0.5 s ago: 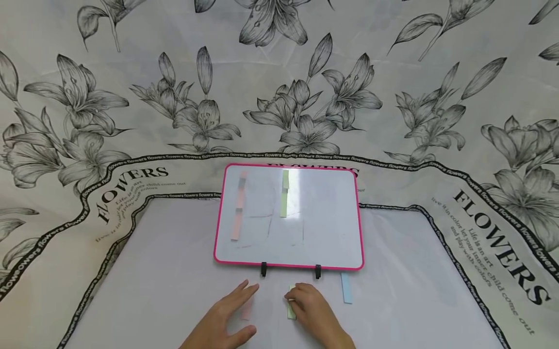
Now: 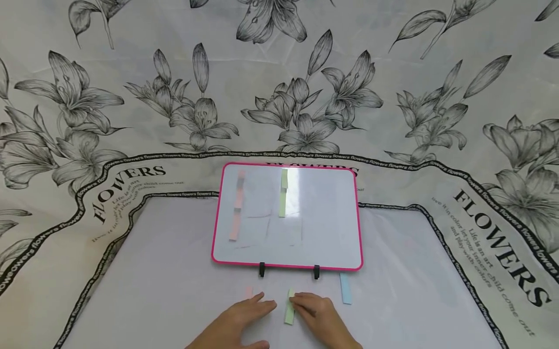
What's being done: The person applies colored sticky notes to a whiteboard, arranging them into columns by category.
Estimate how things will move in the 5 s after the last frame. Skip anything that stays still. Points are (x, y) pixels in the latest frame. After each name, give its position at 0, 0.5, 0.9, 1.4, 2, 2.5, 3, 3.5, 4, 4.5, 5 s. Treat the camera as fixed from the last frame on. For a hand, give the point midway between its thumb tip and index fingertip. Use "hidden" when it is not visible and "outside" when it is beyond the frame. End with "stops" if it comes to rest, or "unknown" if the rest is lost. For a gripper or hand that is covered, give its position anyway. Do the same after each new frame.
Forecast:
green sticky note: hidden hidden hidden hidden hidden (294, 296) (303, 288) (317, 270) (315, 265) (306, 249) (294, 237)
left hand: (283, 321) (300, 336) (303, 336) (296, 329) (292, 329) (294, 329) (292, 329) (296, 333) (276, 306) (257, 291) (246, 285)
right hand: (300, 302) (306, 304) (306, 303) (302, 305) (300, 302) (309, 296) (323, 282) (331, 271) (329, 265) (321, 249) (309, 236)

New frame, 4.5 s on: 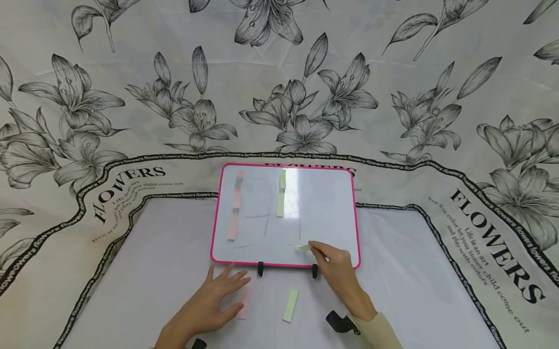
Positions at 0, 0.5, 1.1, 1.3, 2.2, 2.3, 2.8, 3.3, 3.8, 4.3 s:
green sticky note: (304, 248) (292, 236) (288, 233) (288, 232) (282, 229) stops
left hand: (255, 290) (245, 284) (245, 271) (247, 270) stops
right hand: (319, 248) (307, 236) (303, 234) (304, 234) (295, 233) stops

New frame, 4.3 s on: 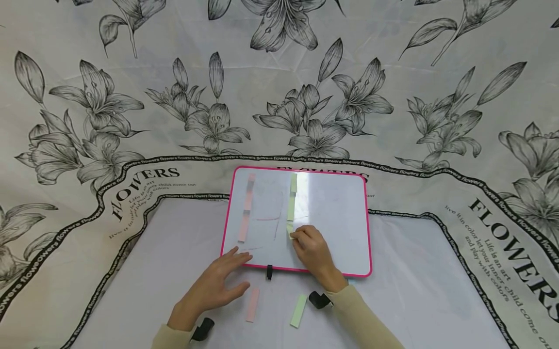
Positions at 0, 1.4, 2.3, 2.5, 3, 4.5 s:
left hand: (259, 270) (272, 260) (292, 248) (294, 246) (298, 244) (297, 241)
right hand: (302, 235) (298, 258) (301, 263) stops

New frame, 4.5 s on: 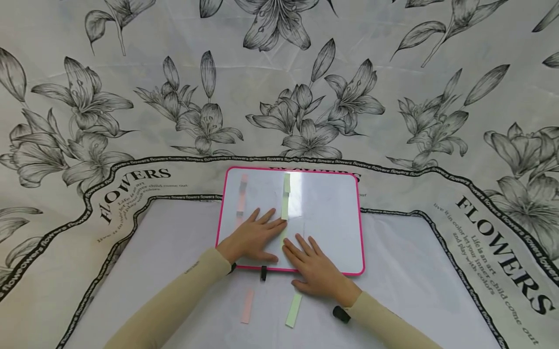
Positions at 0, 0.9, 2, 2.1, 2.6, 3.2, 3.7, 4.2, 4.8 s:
left hand: (291, 241) (292, 246) (293, 282) (298, 289) (328, 316) (304, 308) (315, 309) (318, 311) unknown

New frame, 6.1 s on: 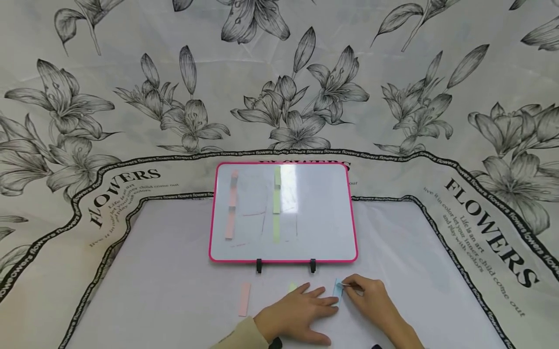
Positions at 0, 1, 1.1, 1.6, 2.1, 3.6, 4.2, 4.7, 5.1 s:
blue sticky note: (341, 285) (359, 247) (358, 246) (356, 241) (353, 211) (319, 174) (320, 172) (317, 174) (316, 175)
left hand: (344, 324) (334, 316) (328, 310) (291, 307) (275, 300) (271, 297) stops
right hand: (352, 285) (374, 253) (372, 251) (371, 241) (368, 215) (331, 175) (331, 172) (328, 175) (326, 179)

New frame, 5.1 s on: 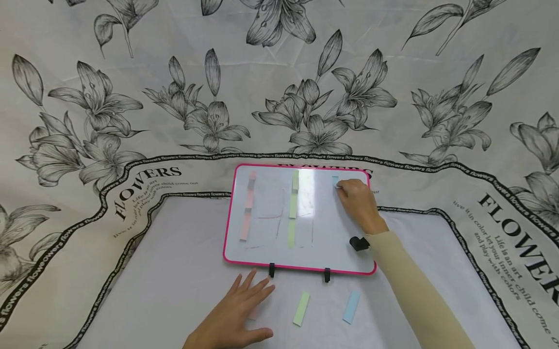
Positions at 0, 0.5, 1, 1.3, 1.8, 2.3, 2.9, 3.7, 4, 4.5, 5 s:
right hand: (346, 186) (345, 188) (344, 189) (346, 185) (353, 178) (348, 185) (347, 189) (349, 186) (347, 193) (346, 199) (346, 198)

